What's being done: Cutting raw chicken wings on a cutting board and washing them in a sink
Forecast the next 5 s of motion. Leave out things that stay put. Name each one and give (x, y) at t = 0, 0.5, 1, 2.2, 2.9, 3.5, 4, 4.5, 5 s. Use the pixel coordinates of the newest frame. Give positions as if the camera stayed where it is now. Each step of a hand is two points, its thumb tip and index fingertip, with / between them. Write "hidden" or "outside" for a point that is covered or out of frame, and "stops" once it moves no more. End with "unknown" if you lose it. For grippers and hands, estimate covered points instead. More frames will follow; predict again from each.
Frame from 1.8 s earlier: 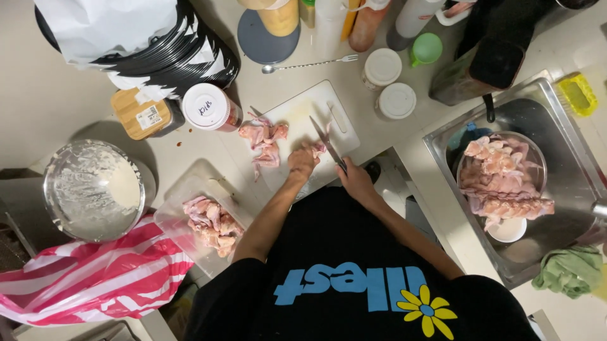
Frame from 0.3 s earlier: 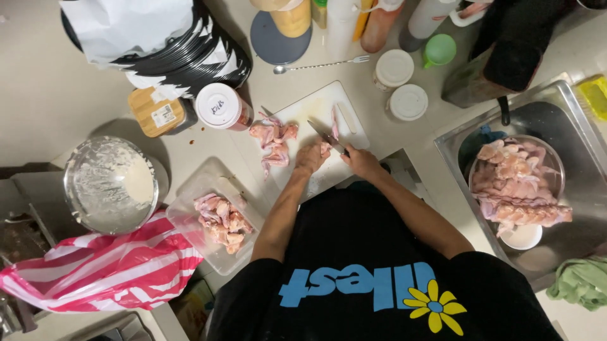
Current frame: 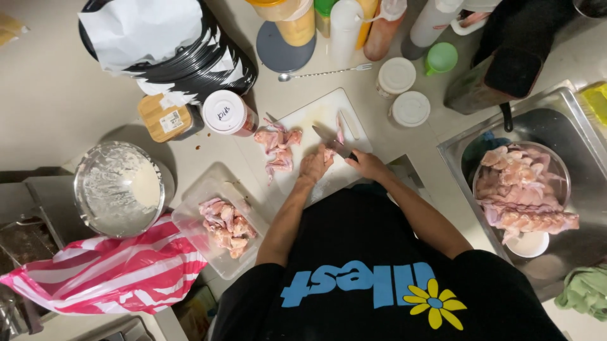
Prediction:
black-handled kitchen knife: (337, 145) (336, 138) (346, 153) (339, 153) (358, 135) (337, 157) (338, 153) (353, 155) (335, 159)
raw chicken wing: (330, 152) (334, 148) (334, 147) (327, 149) (330, 151) (331, 152) (331, 153) (331, 164) (324, 170)
left hand: (332, 157)/(323, 153) (335, 155)/(325, 152) (335, 154)/(326, 156) (327, 156)/(319, 151) (325, 160)/(318, 155) (328, 159)/(319, 159) (326, 158)/(317, 154) (326, 176)/(317, 169) (328, 174)/(318, 168)
right hand: (345, 157)/(352, 153) (345, 157)/(351, 149) (355, 167)/(358, 161) (347, 169)/(351, 169) (365, 152)/(369, 160) (348, 172)/(353, 168) (348, 168)/(352, 165) (361, 172)/(369, 177) (347, 174)/(351, 170)

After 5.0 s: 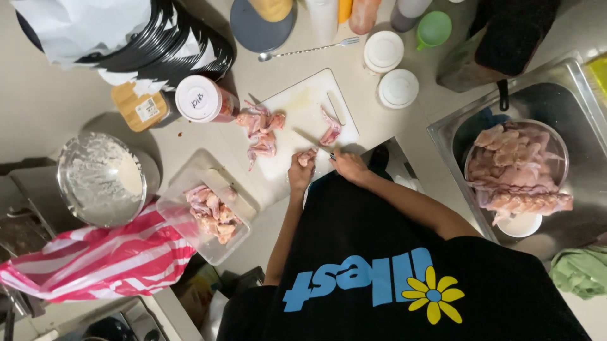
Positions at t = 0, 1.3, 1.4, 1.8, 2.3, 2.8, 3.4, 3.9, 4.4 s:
black-handled kitchen knife: (318, 145) (354, 131) (353, 124) (348, 111) (329, 108) (339, 118) (307, 134) (334, 128) (346, 134)
raw chicken wing: (307, 157) (328, 125) (332, 125) (329, 126) (319, 126) (320, 128) (233, 189) (196, 196) hidden
left hand: (312, 161)/(302, 154) (331, 132)/(326, 119) (331, 134)/(323, 118) (332, 133)/(322, 116) (326, 126)/(319, 123) (322, 125)/(318, 122) (228, 189)/(227, 183) (240, 159)/(229, 153) (271, 116)/(259, 116)
right hand: (329, 161)/(335, 156) (352, 153)/(358, 164) (347, 147)/(352, 155) (337, 136)/(345, 137) (326, 131)/(331, 136) (331, 127)/(334, 131) (310, 152)/(309, 157) (333, 145)/(337, 149) (343, 150)/(349, 162)

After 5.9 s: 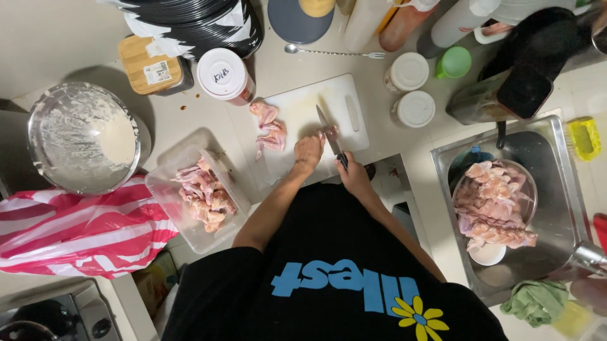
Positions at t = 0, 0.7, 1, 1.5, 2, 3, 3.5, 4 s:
black-handled kitchen knife: (331, 137) (316, 140) (323, 147) (311, 137) (310, 136) (318, 145) (321, 149) (322, 149)
raw chicken wing: (327, 134) (327, 143) (324, 141) (323, 146) (322, 147) (318, 146) (314, 146) (304, 150)
left hand: (323, 137)/(317, 146) (323, 152)/(318, 162) (321, 148)/(318, 160) (319, 151)/(315, 163) (319, 152)/(317, 165) (317, 151)/(311, 157) (313, 152)/(308, 150) (304, 146)/(304, 147)
right hand: (336, 159)/(340, 157) (330, 164)/(332, 157) (336, 170)/(338, 162) (323, 160)/(327, 150) (321, 160)/(325, 149) (326, 166)/(331, 159) (330, 166)/(335, 160) (331, 168)/(337, 163)

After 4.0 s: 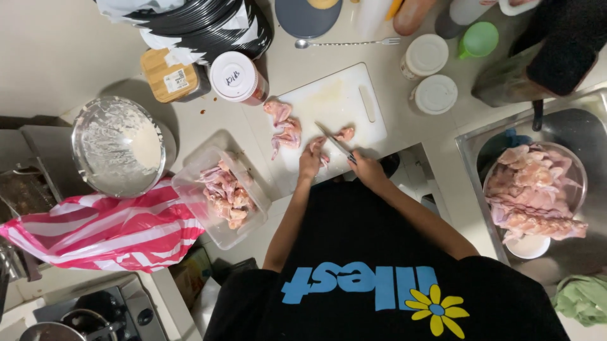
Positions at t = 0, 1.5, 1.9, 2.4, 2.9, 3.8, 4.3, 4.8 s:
black-handled kitchen knife: (338, 144) (379, 136) (370, 131) (381, 138) (366, 130) (342, 137) (345, 135) (337, 128)
raw chicken wing: (320, 147) (216, 187) hidden hidden hidden hidden hidden hidden
raw chicken wing: (287, 134) (287, 134) (289, 133) (288, 132) (333, 125) (348, 133) (346, 136) (341, 135)
left hand: (318, 143)/(319, 143) (230, 200)/(211, 177) (287, 135)/(284, 132) (300, 139)/(284, 129) (328, 134)/(324, 142) (337, 146)/(338, 152) (339, 142)/(335, 147) (333, 146)/(328, 149)
right hand: (348, 163)/(354, 158) (376, 154)/(376, 159) (368, 153)/(369, 161) (377, 156)/(377, 160) (368, 152)/(370, 160) (356, 159)/(361, 159) (353, 156)/(357, 152) (347, 151)/(352, 143)

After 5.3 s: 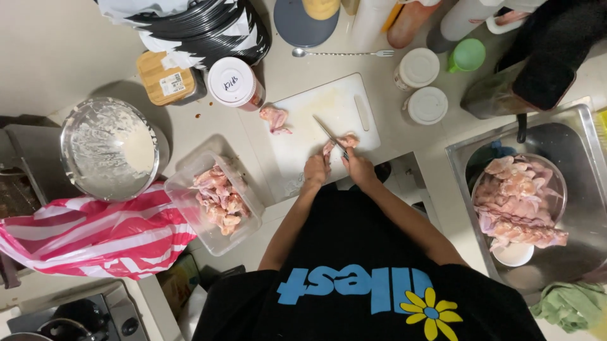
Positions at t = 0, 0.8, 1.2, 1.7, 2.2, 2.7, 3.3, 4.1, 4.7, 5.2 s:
black-handled kitchen knife: (333, 138) (342, 155) (339, 152) (366, 146) (384, 150) (361, 135) (365, 140) (331, 142) (330, 150) (324, 145)
raw chicken wing: (337, 144) (328, 150) (319, 161) (324, 151) (346, 140) (203, 202) hidden hidden hidden hidden
raw chicken wing: (275, 118) (275, 118) (275, 118) (275, 118) (275, 118) (275, 118) (269, 116) (323, 142) stops
left hand: (327, 155)/(324, 158) (323, 160)/(325, 164) (317, 161)/(320, 165) (328, 152)/(334, 137) (354, 149)/(359, 134) (229, 201)/(205, 185) (278, 107)/(270, 113) (323, 146)/(320, 154) stops
right hand: (341, 159)/(347, 151) (352, 174)/(359, 171) (349, 169)/(355, 159) (364, 170)/(368, 175) (379, 168)/(379, 179) (361, 157)/(364, 163) (363, 160)/(364, 171) (338, 164)/(343, 165) (341, 171)/(346, 165) (335, 165)/(341, 159)

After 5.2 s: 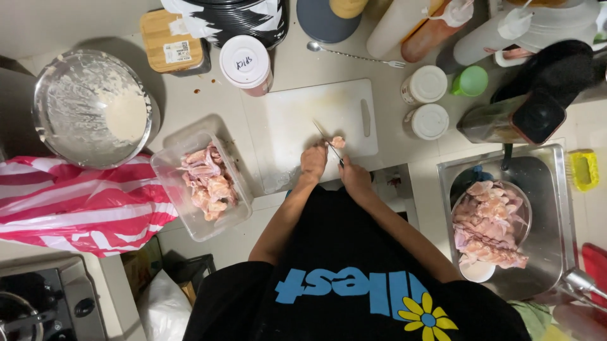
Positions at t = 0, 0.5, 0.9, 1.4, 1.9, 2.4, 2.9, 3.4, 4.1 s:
black-handled kitchen knife: (330, 144) (326, 135) (331, 142) (325, 136) (332, 148) (353, 157) (414, 189) (396, 170) (350, 138)
raw chicken wing: (334, 143) (330, 141) (329, 142) (327, 143) (308, 151) (297, 141) (343, 133) (270, 152) hidden
left hand: (326, 147)/(322, 151) (323, 145)/(319, 142) (323, 147)/(317, 150) (322, 147)/(315, 156) (309, 146)/(309, 151) (301, 142)/(294, 128) (350, 152)/(354, 134) (283, 159)/(281, 144) (297, 151)/(280, 141)
right hand: (338, 165)/(344, 160) (333, 157)/(340, 149) (338, 160)/(344, 152) (331, 158)/(338, 151) (341, 167)/(347, 159) (358, 176)/(362, 181) (404, 200)/(398, 212) (390, 189)/(396, 188) (361, 156)/(365, 147)

